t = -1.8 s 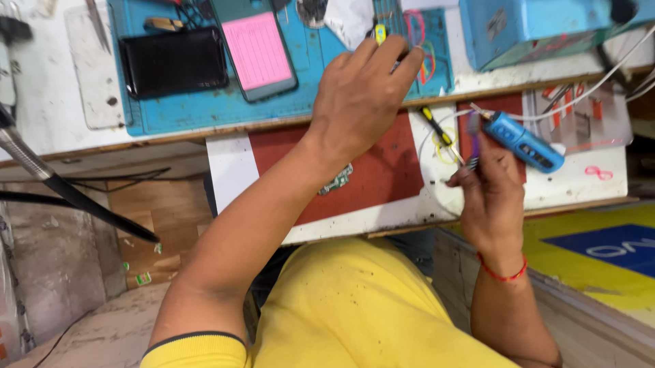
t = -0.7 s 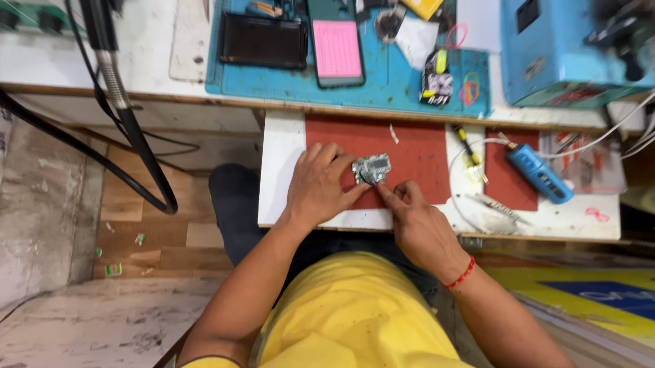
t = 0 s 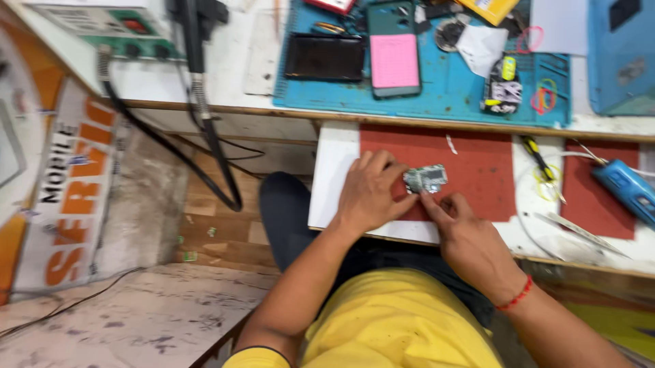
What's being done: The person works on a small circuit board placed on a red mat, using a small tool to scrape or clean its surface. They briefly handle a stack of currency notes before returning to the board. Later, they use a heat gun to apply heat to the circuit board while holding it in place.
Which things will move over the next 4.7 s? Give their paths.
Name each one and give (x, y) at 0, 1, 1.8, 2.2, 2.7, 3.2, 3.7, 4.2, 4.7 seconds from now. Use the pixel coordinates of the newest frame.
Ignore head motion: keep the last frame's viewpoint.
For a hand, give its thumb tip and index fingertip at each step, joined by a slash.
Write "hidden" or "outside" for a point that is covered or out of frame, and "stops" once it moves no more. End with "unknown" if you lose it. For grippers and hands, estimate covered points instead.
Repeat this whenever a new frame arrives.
small green circuit board: (425, 179) (417, 170) (423, 166) (414, 165) (413, 171) (415, 166) (409, 174) stops
purple toothbrush: (426, 193) (440, 160) (433, 177) (439, 160) (432, 166) (424, 173) (415, 179) (407, 186) (414, 186)
left hand: (414, 199)/(403, 172) (410, 195)/(397, 171) (414, 190)/(403, 162) (410, 183)/(397, 157) (409, 191)/(398, 162) (412, 185)/(399, 158) (405, 196)/(393, 168) (403, 196)/(393, 168) (400, 198)/(390, 162)
right hand: (449, 220)/(427, 187) (454, 211)/(434, 176) (460, 207)/(435, 175) (456, 202)/(435, 169) (443, 197)/(431, 164) (459, 193)/(439, 154) (450, 220)/(428, 184) (437, 214)/(415, 178) (436, 213)/(413, 180)

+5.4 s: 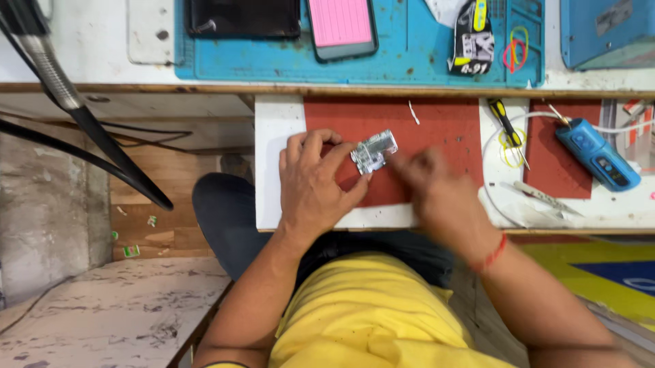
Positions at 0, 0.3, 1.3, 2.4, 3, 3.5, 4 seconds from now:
small green circuit board: (374, 152) (374, 151) (379, 141) (369, 139) (362, 144) (364, 153) (365, 152)
purple toothbrush: (389, 155) (397, 148) (388, 142) (370, 157) (383, 126) (369, 165) (367, 171)
left hand: (366, 178)/(354, 147) (366, 178)/(354, 147) (365, 174)/(352, 144) (366, 167)/(339, 139) (362, 175)/(341, 145) (359, 184)/(342, 155) (362, 184)/(340, 156)
right hand: (419, 190)/(386, 154) (420, 184)/(398, 144) (419, 182)/(384, 152) (415, 180)/(385, 142) (416, 175)/(383, 134) (406, 196)/(379, 155) (408, 190)/(377, 153)

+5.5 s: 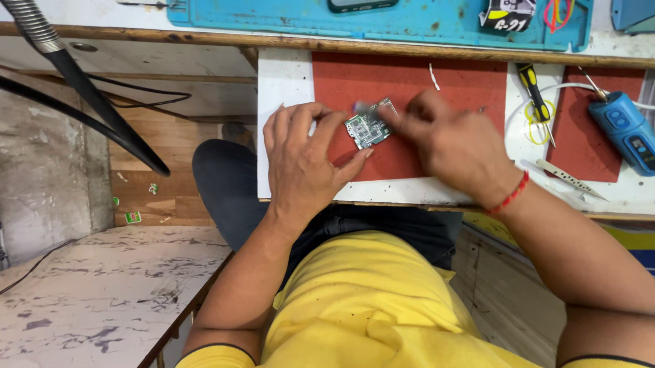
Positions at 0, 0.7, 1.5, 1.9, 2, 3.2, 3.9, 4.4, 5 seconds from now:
small green circuit board: (372, 124) (379, 124) (375, 118) (381, 108) (380, 112) (373, 108) stops
purple toothbrush: (377, 113) (378, 150) (400, 104) (405, 84) (406, 92) (637, 71) (542, 89) (498, 155) (509, 57)
stack of currency notes: hidden hidden hidden hidden hidden (530, 74) (452, 110) (416, 139) (425, 105)
left hand: (367, 154)/(347, 119) (366, 153)/(348, 121) (367, 149)/(347, 117) (373, 141)/(352, 109) (374, 144)/(353, 112) (370, 142)/(355, 107) (375, 81)/(368, 69) (391, 82)/(380, 81) (405, 69)/(404, 62)
right hand: (418, 139)/(378, 116) (429, 154)/(387, 127) (429, 150)/(400, 110) (431, 137)/(405, 92) (437, 127)/(419, 80) (522, 93)/(544, 33) (460, 97)/(459, 80) (419, 155)/(424, 123) (438, 99)/(432, 79)

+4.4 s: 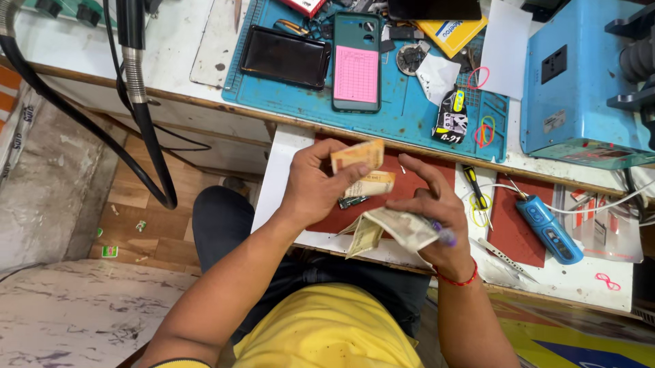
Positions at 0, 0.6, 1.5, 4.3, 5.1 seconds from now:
small green circuit board: (353, 200) (353, 200) (353, 200) (353, 200) (347, 162)
purple toothbrush: (440, 230) (446, 163) (428, 166) (384, 137) (363, 153)
stack of currency notes: (381, 210) (389, 186) (352, 197) hidden hidden
left hand: (365, 167)/(358, 165) (374, 159)/(375, 155) (341, 195)/(338, 173) unknown
right hand: (383, 223)/(387, 199) (399, 184)/(395, 169) (369, 193)/(378, 168) (371, 151)/(382, 131) (368, 163)/(364, 137)

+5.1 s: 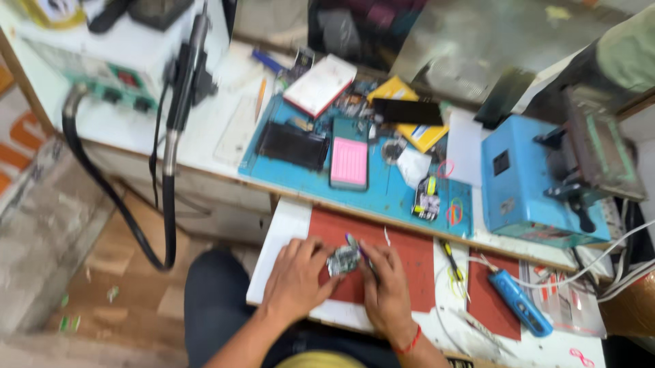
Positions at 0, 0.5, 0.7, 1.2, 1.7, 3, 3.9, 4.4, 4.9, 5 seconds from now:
small green circuit board: (344, 260) (342, 258) (342, 260) (339, 267) (337, 258) (339, 256) (339, 253) (329, 259) (328, 239) (331, 241)
purple toothbrush: (362, 255) (378, 263) (376, 270) (413, 275) (395, 209) (437, 222) (371, 243) (348, 250) (336, 242) (345, 230)
left hand: (342, 275)/(333, 245) (339, 275)/(331, 246) (340, 276)/(331, 248) (338, 277)/(330, 249) (336, 276)/(326, 248) (336, 275)/(327, 247) (331, 272)/(319, 242) (328, 280)/(313, 253) (329, 260)/(317, 235) (328, 259)/(317, 234)
right hand: (366, 263)/(364, 241) (376, 267)/(373, 254) (376, 268)/(371, 254) (395, 263)/(407, 253) (385, 216)/(388, 216) (415, 225)/(422, 221) (377, 281)/(373, 262) (368, 282)/(352, 250) (359, 274)/(341, 239) (360, 271)/(342, 235)

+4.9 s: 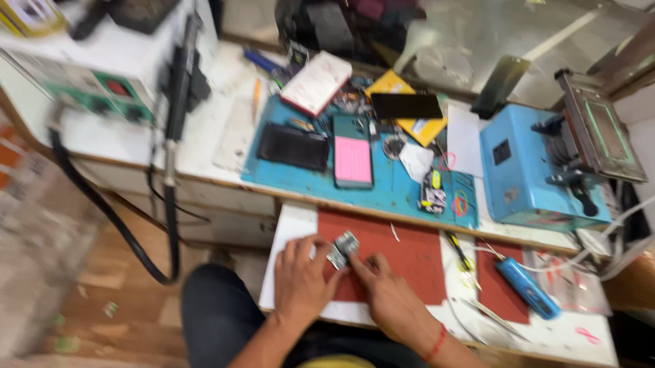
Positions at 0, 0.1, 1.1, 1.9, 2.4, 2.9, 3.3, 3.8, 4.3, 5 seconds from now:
small green circuit board: (343, 249) (346, 252) (351, 259) (350, 258) (350, 260) (350, 258) (351, 257) (350, 258) (350, 263) (353, 257)
purple toothbrush: (352, 254) (360, 241) (365, 250) (467, 217) (602, 301) (428, 167) (351, 272) (358, 267) (364, 255) (380, 208)
right hand: (379, 284)/(357, 250) (379, 282)/(358, 246) (385, 296)/(363, 258) (468, 244)/(497, 227) (520, 193)/(621, 172) (432, 203)/(480, 170) (377, 299)/(355, 265) (379, 299)/(356, 263) (381, 295)/(360, 262) (375, 226)/(379, 209)

